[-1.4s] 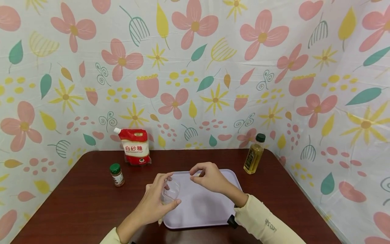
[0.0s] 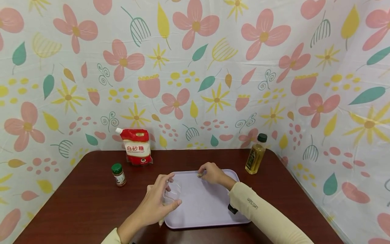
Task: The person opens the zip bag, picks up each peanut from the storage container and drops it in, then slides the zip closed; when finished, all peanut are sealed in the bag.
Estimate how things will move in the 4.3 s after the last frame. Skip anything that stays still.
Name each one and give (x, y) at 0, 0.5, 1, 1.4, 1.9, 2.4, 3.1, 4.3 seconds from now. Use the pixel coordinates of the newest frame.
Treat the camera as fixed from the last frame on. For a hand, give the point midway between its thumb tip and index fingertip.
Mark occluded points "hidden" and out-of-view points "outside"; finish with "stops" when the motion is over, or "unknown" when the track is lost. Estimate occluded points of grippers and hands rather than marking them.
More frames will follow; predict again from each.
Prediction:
clear zip bag with peanuts: (171, 197) (171, 198) (172, 198) (172, 198) (174, 198) (177, 195) (179, 187) (186, 194)
peanut: (200, 175) (201, 176) (201, 176) (198, 176) (192, 174) (184, 178) hidden hidden
left hand: (185, 188) (186, 188) (187, 189) (187, 189) (189, 189) (193, 187) (193, 178) (183, 180)
right hand: (206, 176) (205, 178) (206, 178) (203, 177) (196, 176) (190, 181) (191, 186) (205, 185)

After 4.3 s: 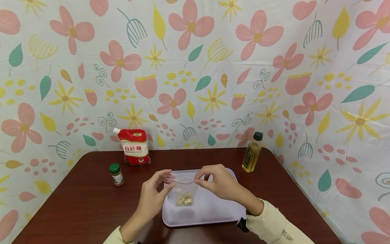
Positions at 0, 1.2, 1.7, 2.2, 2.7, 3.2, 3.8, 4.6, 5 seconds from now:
clear zip bag with peanuts: (183, 192) (181, 195) (183, 197) (183, 199) (184, 196) (187, 198) (186, 188) (193, 183) (190, 184)
left hand: (180, 178) (184, 180) (186, 181) (185, 184) (183, 184) (183, 184) (185, 182) (191, 198) (184, 196)
right hand: (201, 182) (188, 188) (188, 187) (189, 188) (198, 186) (205, 187) (205, 179) (213, 171) (210, 173)

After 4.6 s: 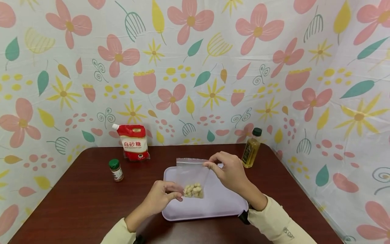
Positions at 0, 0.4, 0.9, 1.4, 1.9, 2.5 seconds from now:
clear zip bag with peanuts: (192, 178) (189, 179) (178, 185) (154, 194) (147, 193) (144, 186)
left hand: (190, 193) (184, 192) (170, 173) (155, 179) (145, 176) (143, 166)
right hand: (213, 166) (209, 169) (188, 172) (173, 182) (163, 178) (165, 169)

